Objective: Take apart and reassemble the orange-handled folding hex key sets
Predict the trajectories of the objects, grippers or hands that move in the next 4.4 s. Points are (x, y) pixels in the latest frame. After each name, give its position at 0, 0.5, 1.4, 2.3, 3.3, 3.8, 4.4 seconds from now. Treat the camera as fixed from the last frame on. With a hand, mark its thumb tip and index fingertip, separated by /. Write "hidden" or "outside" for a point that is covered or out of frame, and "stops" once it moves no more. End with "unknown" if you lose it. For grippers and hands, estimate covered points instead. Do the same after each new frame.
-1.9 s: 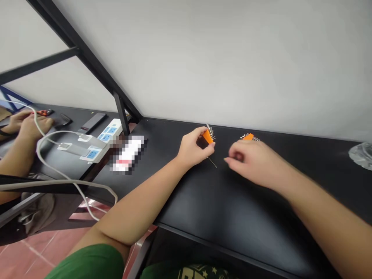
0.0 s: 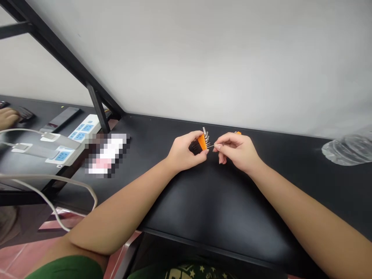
orange hex key holder with keys: (202, 142) (202, 142) (205, 144) (202, 142) (196, 137) stops
orange hex key holder: (238, 134) (238, 134) (238, 134) (238, 134) (217, 159) (217, 155) (215, 150)
left hand: (205, 151)/(205, 136) (205, 151)/(205, 136) (204, 151)/(209, 138) (204, 150)/(205, 135) (222, 166)/(218, 152) (221, 162)/(218, 151) (216, 155)/(215, 146)

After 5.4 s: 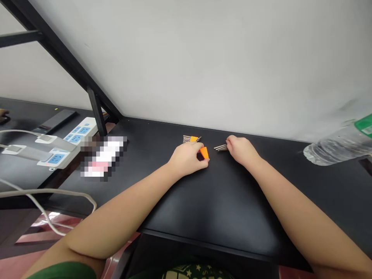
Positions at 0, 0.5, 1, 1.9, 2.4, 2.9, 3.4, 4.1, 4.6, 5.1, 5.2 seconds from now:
orange hex key holder: (205, 153) (204, 155) (204, 155) (205, 151) (199, 140) (202, 143) (209, 151) stops
largest silver hex key: (221, 146) (223, 146) (223, 146) (222, 147) (221, 137) (216, 138) (206, 145) (209, 145) stops
large silver hex key: hidden (223, 147) (223, 147) (223, 147) (223, 147) (223, 147) (223, 147) (223, 147) (224, 147) (230, 148) (227, 154)
left hand: (207, 160)/(203, 154) (206, 161)/(204, 152) (206, 161)/(205, 150) (204, 156)/(207, 148) (200, 140)/(200, 134) (205, 142)/(204, 135) (212, 152)/(212, 144) (209, 160)/(209, 147) (209, 160)/(209, 147) (212, 160)/(209, 147) (212, 161)/(210, 147)
right hand: (226, 142)/(226, 144) (236, 136)/(236, 137) (233, 139)/(231, 136) (228, 141)/(230, 146) (228, 131)/(228, 136) (222, 132)/(224, 136) (210, 142)/(212, 150) (238, 140)/(236, 140) (232, 146)/(235, 145) (236, 143)/(239, 140) (235, 148)/(235, 145)

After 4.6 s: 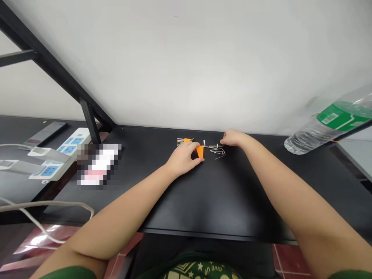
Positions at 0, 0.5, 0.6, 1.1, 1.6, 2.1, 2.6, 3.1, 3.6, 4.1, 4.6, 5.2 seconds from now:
orange hex key holder: (201, 152) (201, 151) (201, 152) (203, 153) (205, 157) (207, 157) (199, 149) (202, 151) (202, 152) (202, 152) (204, 154) (206, 161)
largest silver hex key: (202, 146) (202, 145) (202, 145) (205, 146) (208, 150) (209, 150) (201, 142) (203, 143) (204, 145) (204, 145) (206, 147) (208, 154)
large silver hex key: (214, 146) (217, 144) (214, 150) (215, 150) (213, 154) (211, 153) hidden hidden hidden hidden hidden hidden
medium silver hex key: (212, 148) (212, 148) (212, 148) (212, 148) (212, 148) (210, 154) (209, 158) (211, 148) (208, 148) (209, 150) (208, 151) hidden
left hand: (202, 159)/(201, 147) (204, 159)/(201, 147) (205, 160)/(202, 147) (206, 160)/(204, 147) (209, 167)/(208, 152) (210, 165)/(209, 153) (205, 156)/(201, 143) (206, 160)/(204, 146) (207, 161)/(204, 147) (207, 161)/(204, 147) (209, 164)/(206, 150) (210, 171)/(208, 159)
right hand: (222, 144)/(225, 143) (224, 141)/(226, 138) (222, 145)/(223, 143) (222, 147)/(222, 145) (218, 149)/(220, 147) (216, 153)/(214, 151) (215, 157)/(215, 160) (217, 151)/(216, 153) (219, 149)/(214, 149) (218, 150)/(212, 151) (214, 155)/(209, 152) (214, 158)/(214, 159)

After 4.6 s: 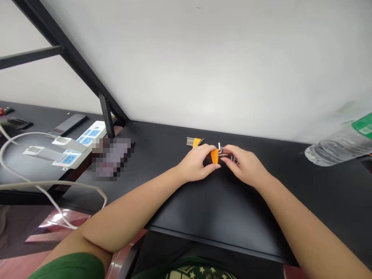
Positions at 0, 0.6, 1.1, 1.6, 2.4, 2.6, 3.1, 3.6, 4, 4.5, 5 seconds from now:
orange hex key holder: (214, 156) (216, 163) (214, 165) (214, 165) (214, 164) (214, 162) (212, 157) (210, 155) (210, 154) (212, 154) (214, 156)
largest silver hex key: (217, 148) (218, 156) (211, 160) (211, 160) hidden hidden hidden hidden hidden hidden hidden
slim silver hex key: hidden hidden hidden hidden (231, 159) (231, 159) (232, 159) (222, 152) (222, 152) (223, 152) (221, 157)
left hand: (220, 167)/(218, 152) (220, 174)/(218, 161) (167, 146)/(157, 132) (153, 147)/(140, 135) (215, 173)/(211, 160) (217, 172)/(215, 158) (215, 165)/(214, 156) (214, 162)/(215, 152) (214, 161)/(212, 154) (216, 161)/(214, 152) (219, 165)/(218, 152)
right hand: (225, 158)/(220, 154) (225, 160)/(224, 162) (227, 160)/(227, 161) (230, 158)/(230, 160) (239, 157)/(234, 154) (238, 155)/(233, 153) (239, 157)/(239, 158) (232, 151)/(226, 151) (233, 152)/(228, 156) (234, 151)/(229, 155) (225, 160)/(217, 160)

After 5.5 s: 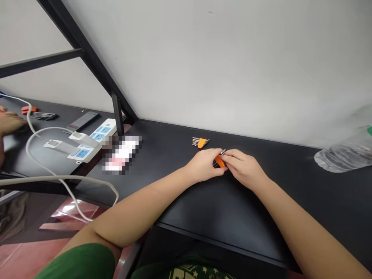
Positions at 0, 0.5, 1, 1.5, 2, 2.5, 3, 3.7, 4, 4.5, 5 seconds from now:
small silver hex key: (239, 164) (239, 164) (239, 160) (227, 159) (227, 159) (223, 159) hidden hidden hidden hidden hidden
thin silver hex key: hidden (240, 166) (240, 166) hidden hidden hidden hidden (234, 161) (228, 160) (227, 161) (228, 163)
left hand: (225, 169)/(224, 160) (225, 163)/(225, 144) (224, 165)/(226, 151) (222, 162)/(223, 146) (222, 165)/(223, 145) (219, 166)/(226, 141) (222, 164)/(226, 151) (220, 161)/(224, 145) (222, 160)/(224, 143) (223, 163)/(231, 148) (224, 165)/(230, 146)
right hand: (230, 161)/(219, 160) (240, 153)/(233, 150) (246, 161)/(244, 164) (236, 158)/(231, 161) (237, 160)/(229, 163) (234, 165)/(227, 169) (236, 158)/(232, 161) (242, 163)/(241, 167) (234, 165)/(232, 167) (234, 164)/(232, 169) (232, 166)/(227, 165)

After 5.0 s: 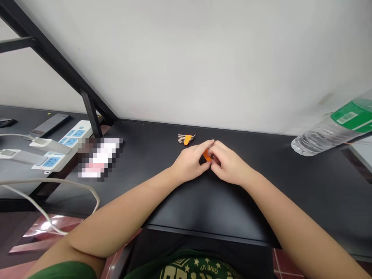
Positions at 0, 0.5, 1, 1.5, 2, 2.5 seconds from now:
tiny silver hex key: hidden hidden hidden (223, 159) (213, 157) (213, 157)
right hand: (216, 161)/(211, 160) (214, 156)/(210, 156) (218, 155)/(218, 159) (231, 159)/(231, 164) (221, 159)/(220, 163) (220, 160)/(220, 163)

